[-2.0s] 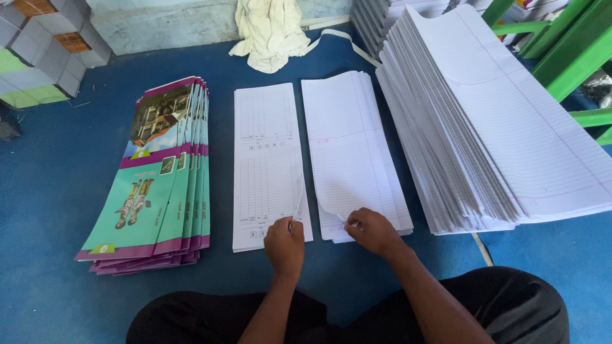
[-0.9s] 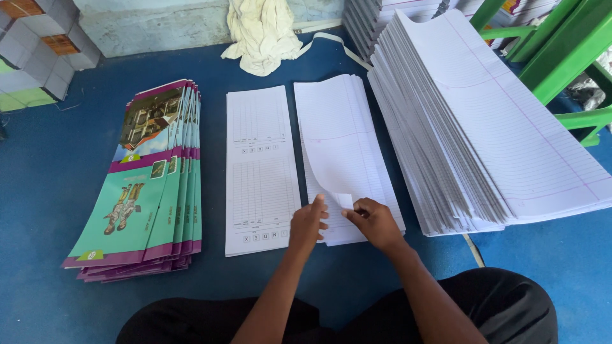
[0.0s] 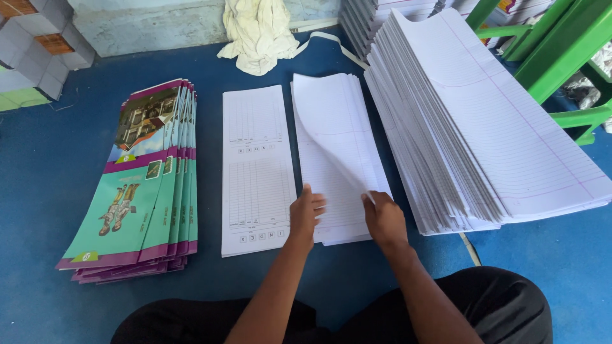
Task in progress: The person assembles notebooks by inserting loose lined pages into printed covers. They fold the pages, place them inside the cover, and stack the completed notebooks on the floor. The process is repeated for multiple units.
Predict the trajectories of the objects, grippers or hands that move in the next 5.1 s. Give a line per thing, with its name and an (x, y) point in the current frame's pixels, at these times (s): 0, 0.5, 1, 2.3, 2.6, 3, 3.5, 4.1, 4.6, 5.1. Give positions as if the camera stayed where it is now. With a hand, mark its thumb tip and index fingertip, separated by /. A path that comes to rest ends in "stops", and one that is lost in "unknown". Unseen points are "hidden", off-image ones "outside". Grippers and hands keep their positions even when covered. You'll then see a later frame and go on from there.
folded lined paper sheet: (337, 143) (357, 147) (360, 146) (401, 109) (412, 93) (410, 102) (402, 111) (403, 107) (333, 126) (319, 160)
left hand: (309, 188)/(322, 199) (324, 218)/(302, 206) (333, 229)/(321, 214) (350, 234)/(348, 219) (346, 201)/(366, 222) (352, 192)/(357, 185) (323, 169)/(318, 149) (299, 161)/(291, 139) (270, 186)/(264, 174) (269, 209)/(258, 195)
right hand: (365, 197)/(369, 195) (393, 175)/(393, 175) (393, 173)/(388, 184) (430, 102)/(426, 105) (433, 85)/(419, 97) (437, 85)/(422, 100) (447, 110)/(428, 122) (453, 124)/(436, 118) (394, 182)/(388, 184) (373, 209)/(374, 216)

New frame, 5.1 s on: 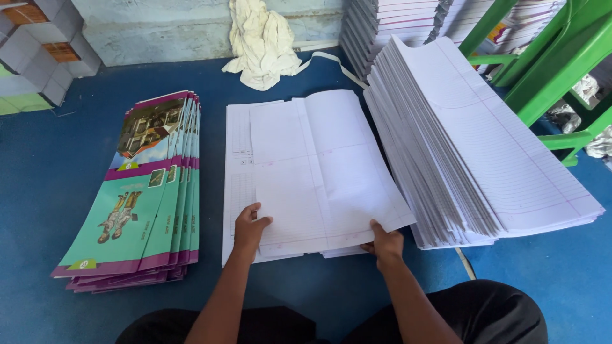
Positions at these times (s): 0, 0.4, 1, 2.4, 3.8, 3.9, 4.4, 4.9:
folded bundle of lined pages: (492, 132) (492, 132) (492, 132) (462, 131) (451, 139) (448, 140) (444, 140) (435, 141)
left hand: (271, 219)/(259, 205) (267, 232)/(250, 211) (267, 230)/(250, 213) (258, 227)/(244, 213) (252, 221)/(246, 215) stops
right hand: (371, 221)/(372, 228) (369, 225)/(372, 232) (426, 164)/(438, 159) (447, 144)/(456, 149) (455, 153)/(487, 166) (454, 153)/(487, 165) (464, 149)/(470, 157) (458, 149)/(471, 151)

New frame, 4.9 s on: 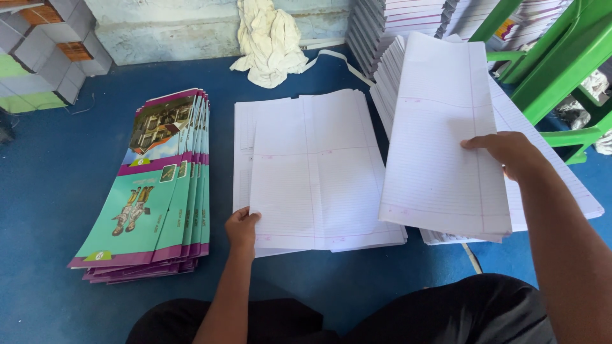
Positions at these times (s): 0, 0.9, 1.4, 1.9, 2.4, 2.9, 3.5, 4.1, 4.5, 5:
folded lined paper sheet: (318, 172) (312, 168) (290, 169) (285, 162) (305, 144) (331, 157) (335, 165) (333, 169) (333, 169) (335, 174)
folded bundle of lined pages: (443, 137) (440, 120) (358, 150) (348, 161) (350, 161) (373, 178) hidden hidden hidden hidden
left hand: (259, 214)/(254, 209) (259, 203)/(257, 194) (255, 199)/(253, 189) (265, 195)/(261, 183) (325, 189)/(325, 178) (308, 191)/(299, 185) (298, 190)/(308, 197) (301, 195)/(305, 198) (300, 195)/(306, 198) (311, 202)/(313, 206)
right hand: (466, 145)/(479, 147) (467, 121)/(467, 115) (381, 151)/(383, 144) (369, 166)/(372, 162) (368, 168)/(371, 164) (363, 170)/(364, 168) (356, 171)/(358, 169) (353, 171)/(356, 173) (355, 173)/(356, 174) (361, 162)/(356, 174)

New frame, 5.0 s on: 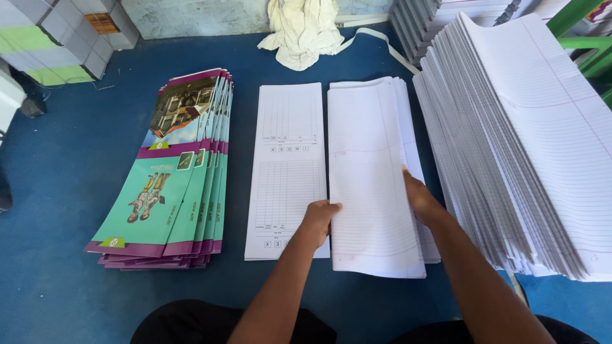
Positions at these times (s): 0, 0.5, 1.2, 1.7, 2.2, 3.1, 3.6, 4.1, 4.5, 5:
folded lined paper sheet: (371, 177) (367, 180) (376, 176) (387, 178) (378, 179) (345, 210) stops
printed index sheet: (288, 166) (288, 166) (288, 166) (288, 166) (288, 166) (271, 177) (271, 178) (275, 181) (283, 175) (286, 175)
left hand: (341, 204)/(341, 207) (335, 208)/(334, 200) (341, 203)/(339, 197) (279, 220)/(271, 210) (268, 229)/(243, 219) (262, 207)/(261, 206) (256, 198)/(259, 204) (312, 253)/(303, 223) (318, 230)/(309, 240) (317, 221)/(317, 219)
right hand: (402, 165)/(393, 177) (387, 187)/(404, 188) (397, 193)/(403, 189) (412, 198)/(421, 191) (406, 196)/(431, 175) (266, 236)/(269, 238) (276, 228)/(288, 231) (308, 189)/(312, 201) (304, 209)/(309, 196) (320, 231)/(323, 212)

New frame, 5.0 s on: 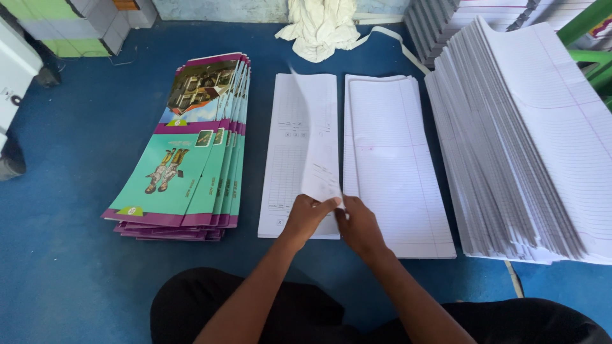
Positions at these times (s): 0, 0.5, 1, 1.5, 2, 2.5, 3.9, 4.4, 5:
printed index sheet: (320, 148) (348, 137) (362, 137) (395, 133) (396, 138) (394, 141) (437, 132) (457, 137) (442, 122)
left hand: (337, 200)/(335, 200) (335, 234)/(344, 212) (324, 229)/(341, 207) (324, 239)/(333, 214) (343, 231)/(328, 211) (343, 216)/(333, 188) (358, 161)/(356, 155) (363, 135)/(363, 122) (349, 117)/(348, 93)
right hand: (337, 210)/(340, 194) (358, 191)/(349, 204) (374, 183)/(365, 190) (419, 168)/(405, 174) (442, 156)/(432, 173) (441, 160)/(427, 171) (533, 142)/(502, 146) (575, 141)/(533, 152) (562, 149)/(522, 157)

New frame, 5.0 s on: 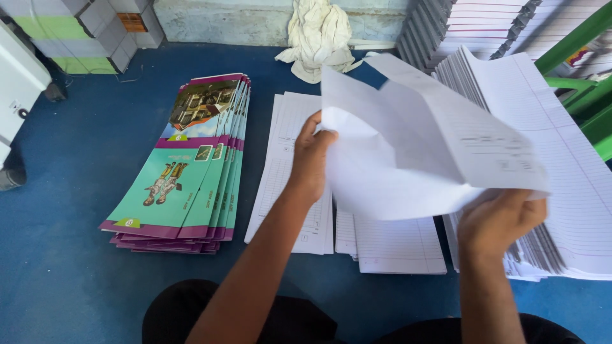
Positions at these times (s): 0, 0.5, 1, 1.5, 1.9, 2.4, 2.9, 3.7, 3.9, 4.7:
folded lined paper sheet: (402, 244) (402, 244) (402, 244) (398, 183) (398, 185) (390, 186) (388, 185) (404, 145) (382, 155) (339, 173)
printed index sheet: (421, 143) (341, 151) (326, 176) (316, 179) (314, 180) (302, 183) (301, 182) (312, 181) (309, 179) (289, 180)
left hand: (334, 136)/(334, 114) (284, 165)/(283, 148) (262, 197)/(256, 181) (253, 179)/(246, 164) (250, 180)/(241, 167) (232, 181)/(224, 178) (234, 165)/(230, 167) (260, 167)/(256, 167) (262, 174)/(254, 173) (257, 197)/(248, 192)
right hand: (527, 171)/(492, 177) (408, 198)/(398, 202) (364, 245)/(379, 258) (408, 231)/(439, 232) (416, 236)/(436, 242) (422, 227)/(431, 228) (421, 215)/(428, 218) (446, 189)/(446, 185) (422, 193)/(420, 190) (382, 207)/(385, 203)

